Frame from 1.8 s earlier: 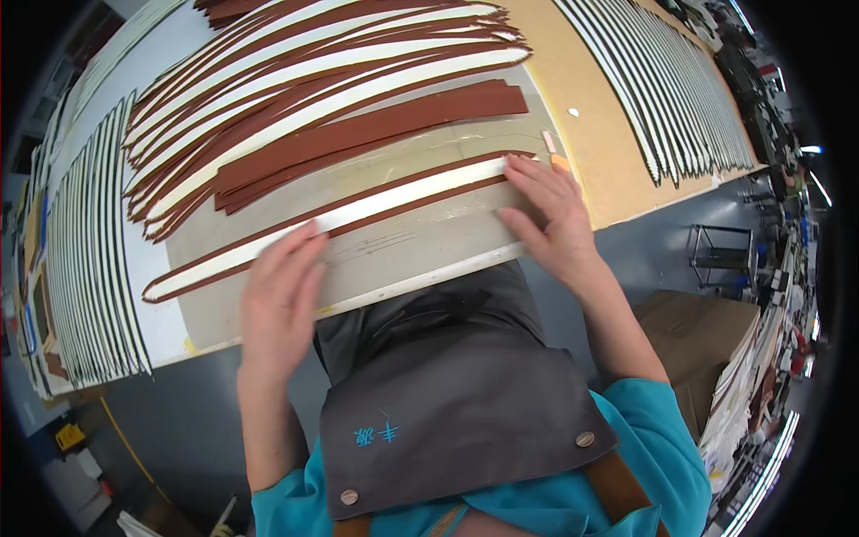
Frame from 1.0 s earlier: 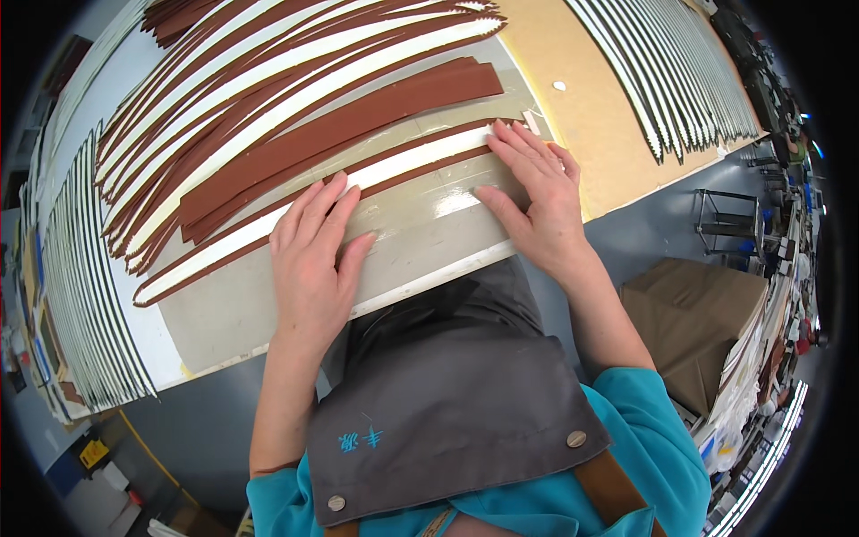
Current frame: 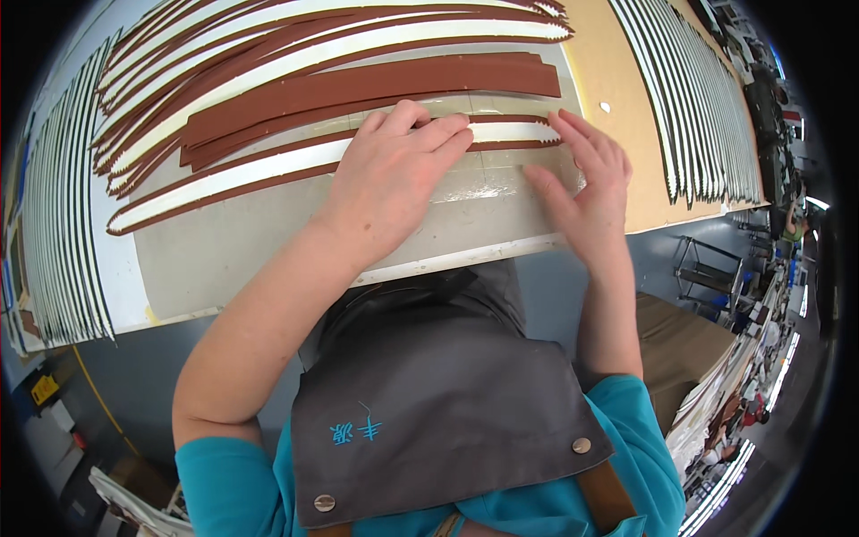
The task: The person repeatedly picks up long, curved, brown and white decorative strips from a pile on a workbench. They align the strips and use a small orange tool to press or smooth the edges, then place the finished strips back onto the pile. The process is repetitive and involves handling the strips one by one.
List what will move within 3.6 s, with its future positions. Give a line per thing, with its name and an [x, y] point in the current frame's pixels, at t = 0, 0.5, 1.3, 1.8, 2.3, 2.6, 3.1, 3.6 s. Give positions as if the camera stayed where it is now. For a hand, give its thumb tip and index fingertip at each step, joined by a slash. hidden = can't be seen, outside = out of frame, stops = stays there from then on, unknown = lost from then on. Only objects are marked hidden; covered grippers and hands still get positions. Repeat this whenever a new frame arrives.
brown leather strip with white backing: [329, 153] [329, 149] [310, 147] [295, 153] stops
left hand: [421, 164]/[464, 136] [430, 160]/[462, 138] [450, 145]/[459, 114] [412, 135]/[408, 113] [400, 141]/[404, 124] [394, 143]/[401, 130] [387, 141]/[394, 117] [387, 150]/[393, 125]
right hand: [532, 168]/[552, 123] [530, 134]/[535, 109] [490, 122]/[491, 127] [492, 143]/[489, 145] [504, 162]/[474, 132] [508, 181]/[471, 141] [507, 176]/[468, 145] [461, 172]/[429, 138]

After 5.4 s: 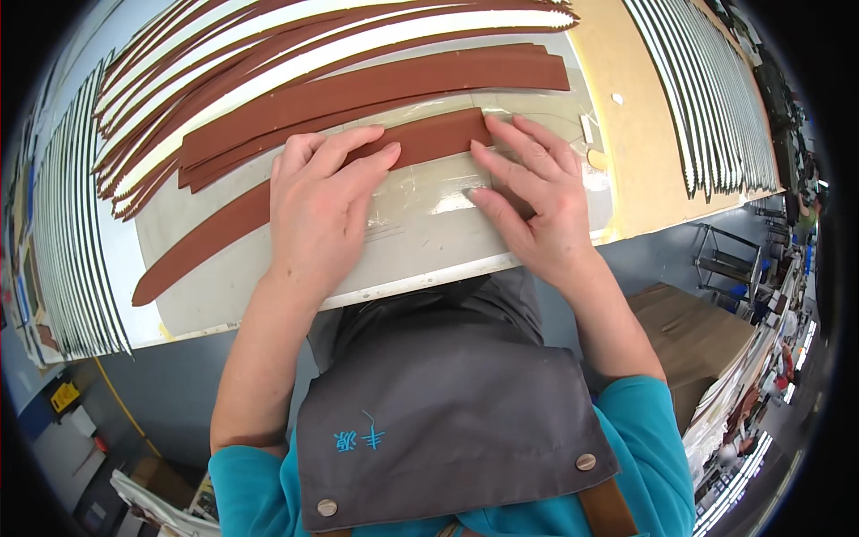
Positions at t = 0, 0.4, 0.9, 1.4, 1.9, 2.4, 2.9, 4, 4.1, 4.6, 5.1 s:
brown leather strip with white backing: [309, 181] [312, 168] [301, 177] [285, 182] [281, 185] [283, 181] [272, 184] [263, 188] stops
small orange marking chalk: [597, 160] [597, 160] [597, 160] [597, 160] [597, 160] [597, 157] [610, 154] [366, 134] [368, 133] [375, 137] [365, 177]
left hand: [371, 177]/[393, 152] [360, 181]/[380, 159] [359, 177]/[382, 154] [335, 210]/[353, 172] [340, 194]/[358, 158] [334, 196]/[360, 154] [340, 194]/[365, 156] [351, 191]/[369, 155] stops
right hand: [483, 193]/[479, 144] [479, 199]/[472, 152] [483, 193]/[473, 149] [492, 189]/[481, 145] [498, 186]/[482, 141] [590, 154]/[599, 124] [613, 160]/[624, 150] [394, 113]/[402, 114] [396, 113]/[403, 114] [410, 113]/[418, 107] [399, 156]/[408, 153]

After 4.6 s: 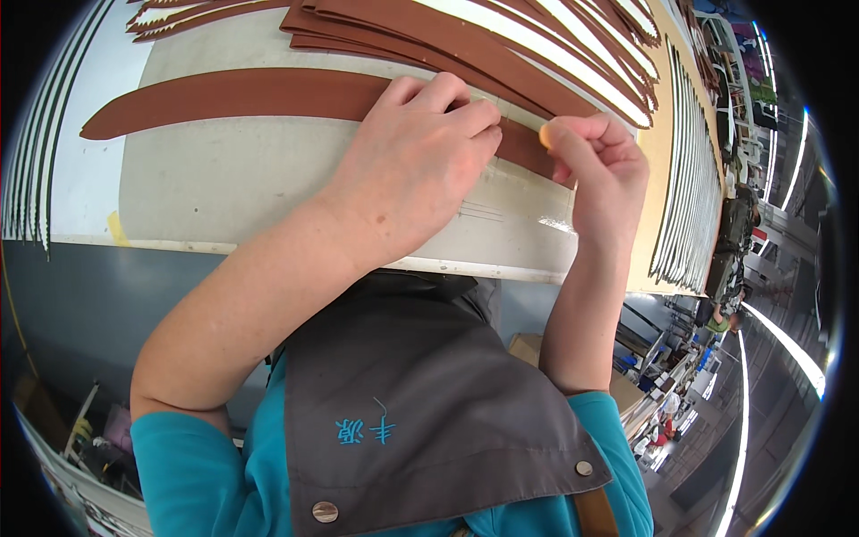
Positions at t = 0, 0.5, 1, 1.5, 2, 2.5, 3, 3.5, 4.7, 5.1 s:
brown leather strip with white backing: [346, 94] [345, 92] [343, 92] [359, 89] [352, 95] [469, 143] [414, 87] [443, 127] [470, 126] [461, 130]
small orange marking chalk: [546, 136] [507, 157] [504, 159] [633, 210] [633, 213] stops
left hand: [456, 155]/[486, 136] [456, 151]/[487, 134] [457, 150]/[487, 132] [471, 148]/[493, 123] [466, 192]/[481, 134] [627, 115]/[624, 118] [191, 18]/outside [450, 216]/[482, 176] [525, 180]/[548, 169] [520, 174]/[552, 168]
right hand: [549, 127]/[554, 127] [507, 151]/[515, 153] [503, 150]/[511, 154] [635, 206]/[637, 203] [537, 187]/[568, 162] [681, 234]/[687, 156] [549, 175]/[583, 117] [542, 225]/[568, 191] [572, 216]/[601, 195] [583, 212]/[611, 193]

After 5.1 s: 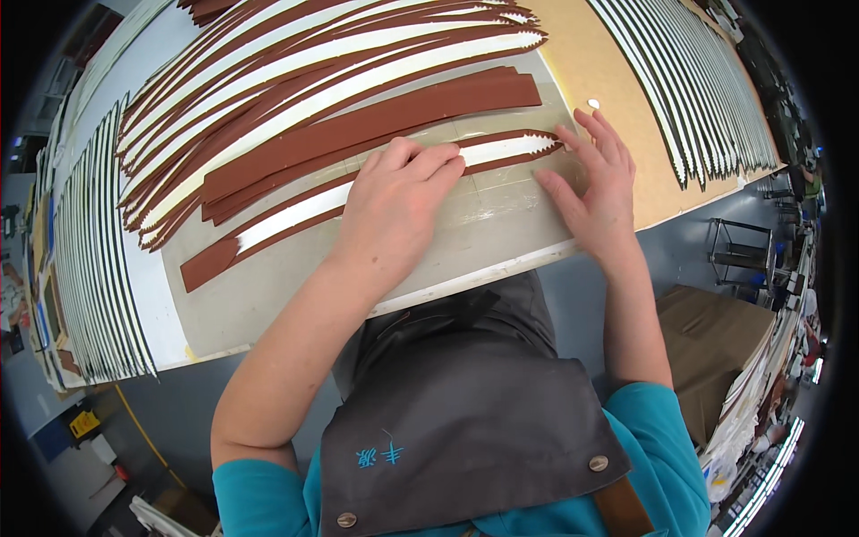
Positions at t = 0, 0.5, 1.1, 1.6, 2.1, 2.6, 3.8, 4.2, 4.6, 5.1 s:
brown leather strip with white backing: [360, 192] [349, 194] [323, 203] [308, 208] [305, 212] [304, 212] [304, 199] [300, 192] [310, 196] [313, 204]
left hand: [427, 191]/[455, 164] [432, 186]/[459, 163] [440, 178]/[466, 165] [420, 162]/[414, 135] [383, 175]/[393, 166] [385, 189]/[396, 172] [367, 207]/[369, 169] [375, 195]/[374, 160] [374, 203]/[372, 170] [384, 187]/[379, 177]
right hand: [544, 173]/[558, 133] [491, 151]/[493, 131] [485, 169]/[472, 145] [493, 194]/[466, 145] [493, 195]/[457, 154] [435, 214]/[408, 165] [455, 188]/[447, 147] [452, 160]/[450, 139] [449, 165]/[446, 131] [467, 168]/[475, 153]

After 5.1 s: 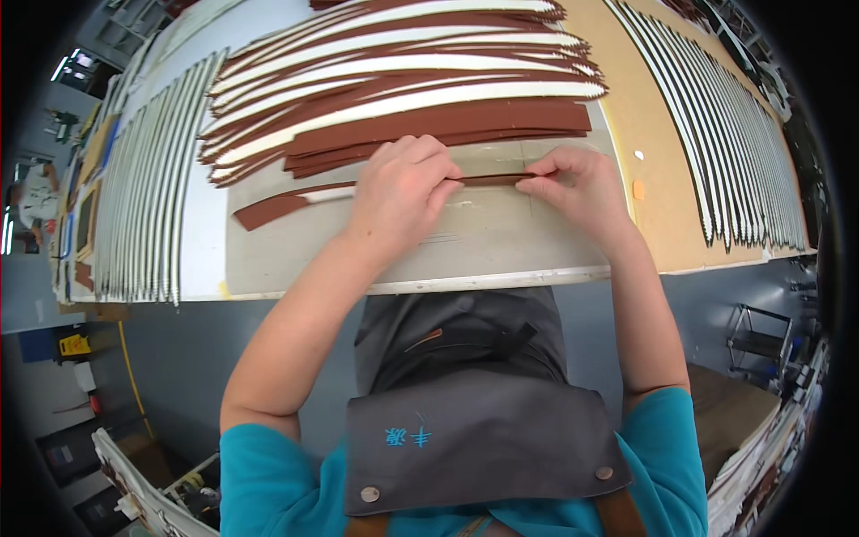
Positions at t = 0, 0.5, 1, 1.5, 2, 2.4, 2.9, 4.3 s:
brown leather strip with white backing: [387, 187] [394, 185] [400, 184] [393, 188] [390, 188] [388, 188] [392, 184] [364, 184]
small orange marking chalk: [638, 189] [638, 189] [638, 189] [638, 189] [638, 189] [638, 189] hidden [457, 162]
left hand: [452, 187]/[451, 177] [445, 201]/[452, 188] [441, 207]/[449, 191] [420, 225]/[435, 194] [415, 208]/[434, 181] [416, 206]/[435, 181] [420, 208]/[434, 179] [427, 211]/[437, 183]
right hand: [525, 190]/[533, 179] [524, 227]/[521, 191] [521, 229]/[520, 192] [529, 227]/[524, 192] [536, 224]/[530, 192] [538, 217]/[530, 187] [620, 182]/[621, 166] [452, 147]/[466, 145]

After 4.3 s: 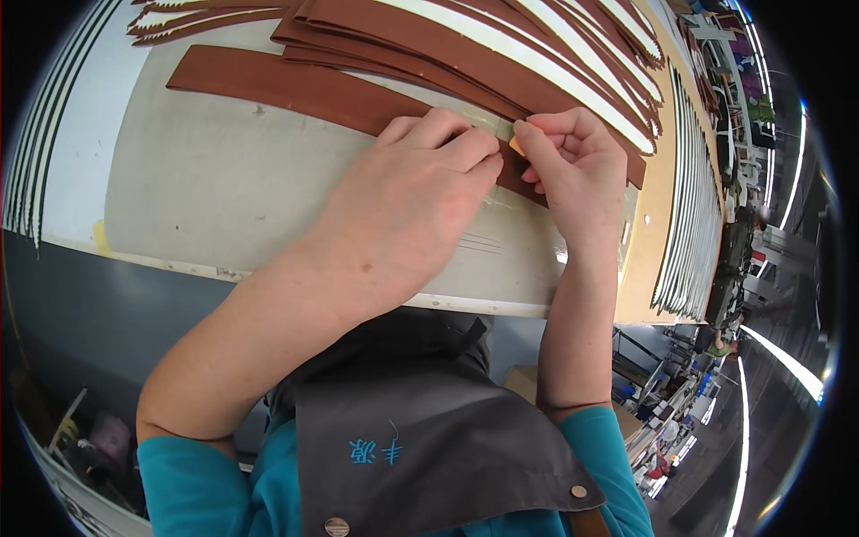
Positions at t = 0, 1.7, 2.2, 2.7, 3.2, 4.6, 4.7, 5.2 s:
brown leather strip with white backing: [383, 110] [378, 107] [377, 110] [374, 108] [393, 114] [518, 91] [517, 97] [493, 122]
small orange marking chalk: [517, 145] [506, 183] [522, 150] [511, 143] [637, 208] hidden hidden hidden
stack of folded brown leather strips: [476, 67] [476, 67] [476, 67] [476, 67] [476, 67] [492, 98] [492, 102] [472, 124]
left hand: [464, 192]/[491, 161] [457, 189]/[490, 159] [454, 191]/[490, 161] [456, 190]/[490, 160] [454, 183]/[484, 157] [354, 82]/[386, 17] [350, 80]/[385, 21] [339, 103]/[371, 62]
right hand: [519, 124]/[530, 130] [507, 165]/[520, 170] [525, 127]/[536, 136] [516, 124]/[526, 128] [646, 196]/[645, 194] [603, 158]/[614, 136] [591, 175]/[613, 139] [579, 190]/[598, 152]

